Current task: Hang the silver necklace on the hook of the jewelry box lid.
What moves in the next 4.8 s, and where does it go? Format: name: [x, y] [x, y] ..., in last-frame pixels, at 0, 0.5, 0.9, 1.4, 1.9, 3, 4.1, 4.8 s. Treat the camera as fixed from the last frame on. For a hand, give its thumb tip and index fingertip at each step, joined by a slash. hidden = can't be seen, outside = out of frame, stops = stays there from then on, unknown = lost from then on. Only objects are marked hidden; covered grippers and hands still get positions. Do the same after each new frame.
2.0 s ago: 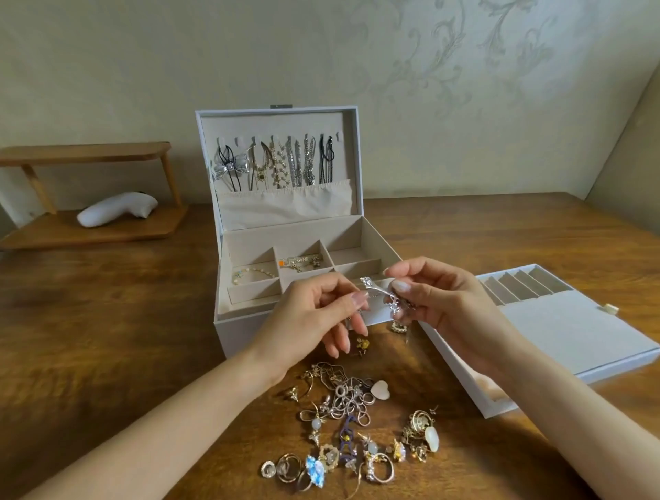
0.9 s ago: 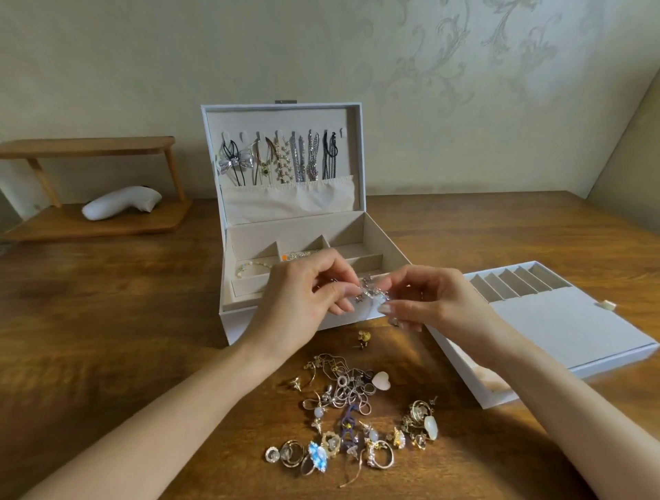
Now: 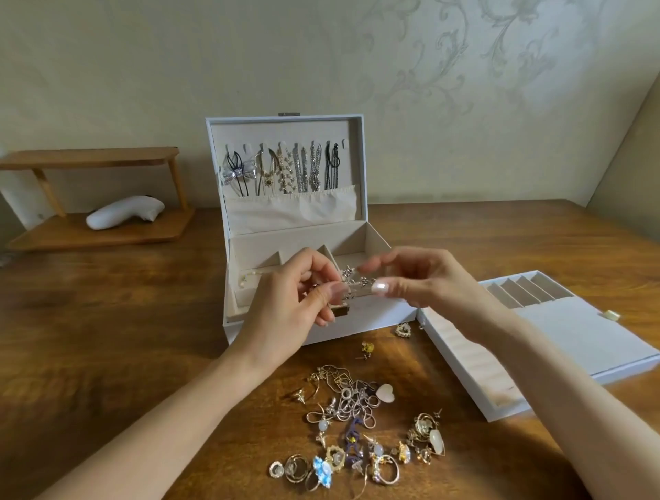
silver necklace with cross pendant: [354, 280] [363, 279] [389, 303] [370, 299] [351, 284] [356, 268] stops
left hand: [343, 286]/[340, 283] [331, 273]/[330, 277] [368, 315]/[359, 315] [381, 313]/[375, 305] [360, 297]/[346, 289] [347, 278]/[343, 280] [338, 266]/[341, 276] [363, 292]/[355, 271]
right hand: [370, 292]/[362, 277] [379, 272]/[386, 276] [381, 266]/[382, 275] [378, 255]/[378, 258] [366, 282]/[358, 280] [372, 270]/[378, 259] [360, 296]/[360, 298] [361, 275]/[371, 285]

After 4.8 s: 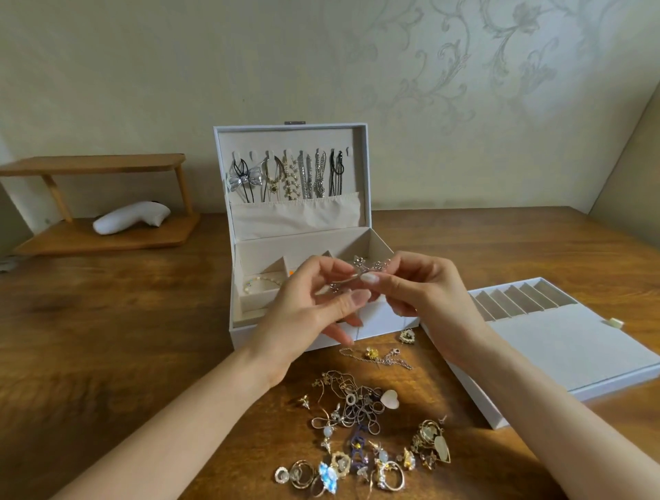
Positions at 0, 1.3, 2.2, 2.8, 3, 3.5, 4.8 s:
silver necklace with cross pendant: [359, 271] [352, 277] [370, 316] [386, 343] [389, 331] [389, 311] [316, 277]
left hand: [369, 298]/[360, 278] [343, 272]/[341, 286] [368, 310]/[360, 305] [361, 339]/[364, 332] [367, 338]/[361, 349] [349, 277]/[349, 287] [313, 274]/[303, 276]
right hand: [366, 281]/[377, 292] [377, 278]/[383, 290] [362, 296]/[373, 320] [366, 320]/[399, 333] [372, 300]/[396, 319] [380, 291]/[396, 315] [377, 189]/[376, 220]

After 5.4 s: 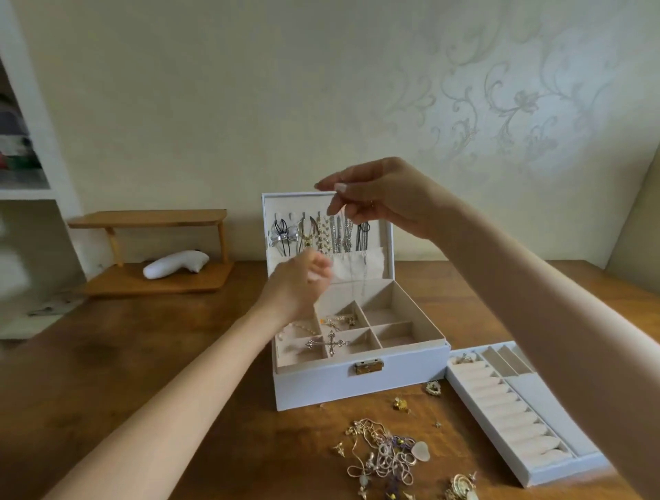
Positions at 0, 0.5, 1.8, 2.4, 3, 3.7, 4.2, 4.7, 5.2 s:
silver necklace with cross pendant: [332, 340] [330, 277] [335, 238] [314, 249] [306, 250] [312, 254] [335, 258] [364, 280] [369, 232]
left hand: [331, 277]/[333, 265] [332, 220]/[342, 225] [325, 181]/[331, 176] [315, 184]/[320, 178] [303, 203]/[310, 200] [315, 199]/[320, 196] [356, 199]/[360, 195] [384, 201]/[390, 197] [384, 167]/[391, 164]
right hand: [337, 193]/[320, 188] [336, 165]/[334, 168] [371, 275]/[364, 277] [352, 297]/[351, 296] [306, 215]/[298, 207] [333, 248]/[336, 251] [398, 287]/[397, 300] [405, 309]/[406, 319] [406, 326]/[412, 334]

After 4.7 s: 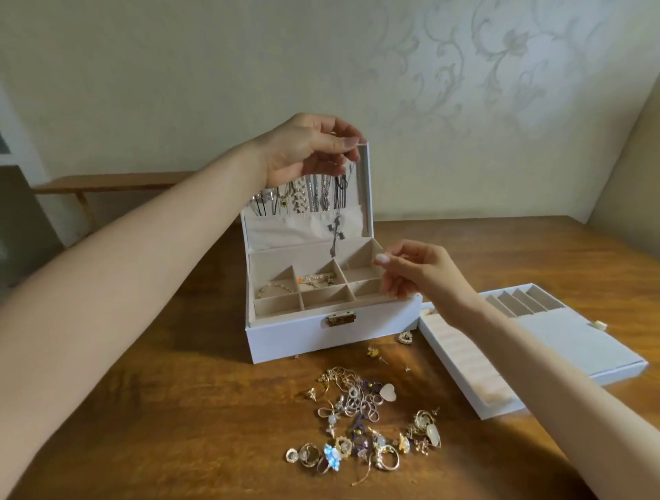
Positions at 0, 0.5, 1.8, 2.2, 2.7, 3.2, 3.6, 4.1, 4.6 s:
silver necklace with cross pendant: [336, 231] [339, 181] [348, 189] [354, 194] [360, 205] stops
left hand: [355, 147]/[361, 142] [354, 109]/[361, 105] [355, 156]/[357, 149] [347, 163]/[345, 160] [341, 159]/[343, 157] [338, 165]/[340, 160] [342, 168]/[343, 167] [343, 198]/[341, 202] [355, 200]/[345, 197]
right hand: [377, 259]/[379, 269] [377, 275]/[383, 282] [350, 165]/[349, 163] [357, 162]/[358, 167] [361, 161]/[364, 164] [364, 167]/[365, 165] [366, 173]/[365, 177] [360, 216]/[371, 221] [368, 227]/[368, 231]

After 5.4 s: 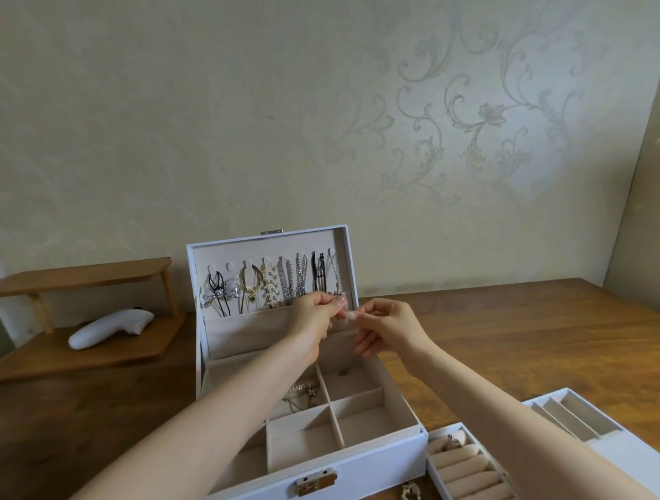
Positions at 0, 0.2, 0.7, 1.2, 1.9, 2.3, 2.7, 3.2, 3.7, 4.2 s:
silver necklace with cross pendant: [340, 307] [343, 309] [344, 305] [339, 295] [339, 292] [338, 291] [339, 289] [338, 286] stops
left hand: [344, 298]/[345, 308] [343, 292]/[352, 300] [344, 279]/[348, 287] [331, 290]/[331, 300] [331, 290]/[327, 299] [336, 293]/[336, 302] [347, 301]/[348, 311] [348, 320]/[346, 330] [324, 298]/[326, 287] [315, 329]/[326, 316]
right hand: [344, 316]/[353, 322] [349, 313]/[355, 321] [353, 305]/[357, 316] [370, 310]/[365, 316] [361, 337]/[352, 335] [366, 357]/[354, 347] [357, 346]/[347, 343] [340, 306]/[343, 323] [345, 334]/[349, 343] [338, 277]/[344, 282]

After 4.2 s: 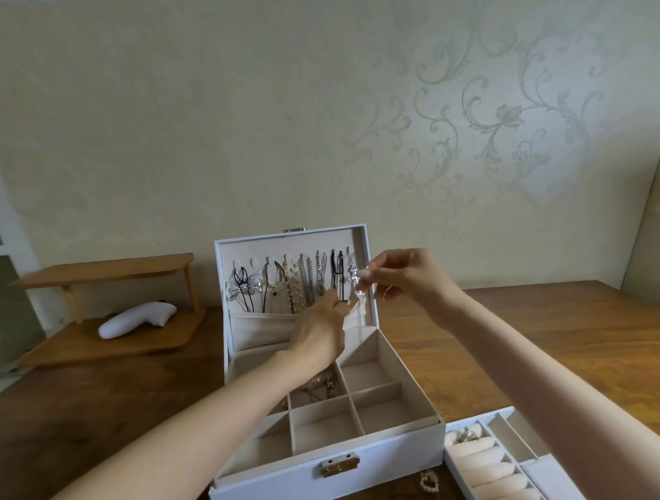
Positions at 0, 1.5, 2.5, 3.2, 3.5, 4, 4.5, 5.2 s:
silver necklace with cross pendant: [355, 280] [350, 277] [341, 289] stops
tangled silver snake chain: hidden hidden outside outside outside [344, 448] [335, 451] [338, 472]
left hand: [332, 324]/[342, 312] [332, 308]/[338, 305] [298, 486]/[296, 477] outside outside [344, 444]/[352, 447] [313, 433]/[326, 450] [333, 467]/[342, 476]
right hand: [357, 273]/[363, 278] [359, 289]/[357, 289] [379, 473]/[371, 481] outside outside [364, 388]/[369, 392] [363, 408]/[373, 427] [358, 422]/[353, 404]

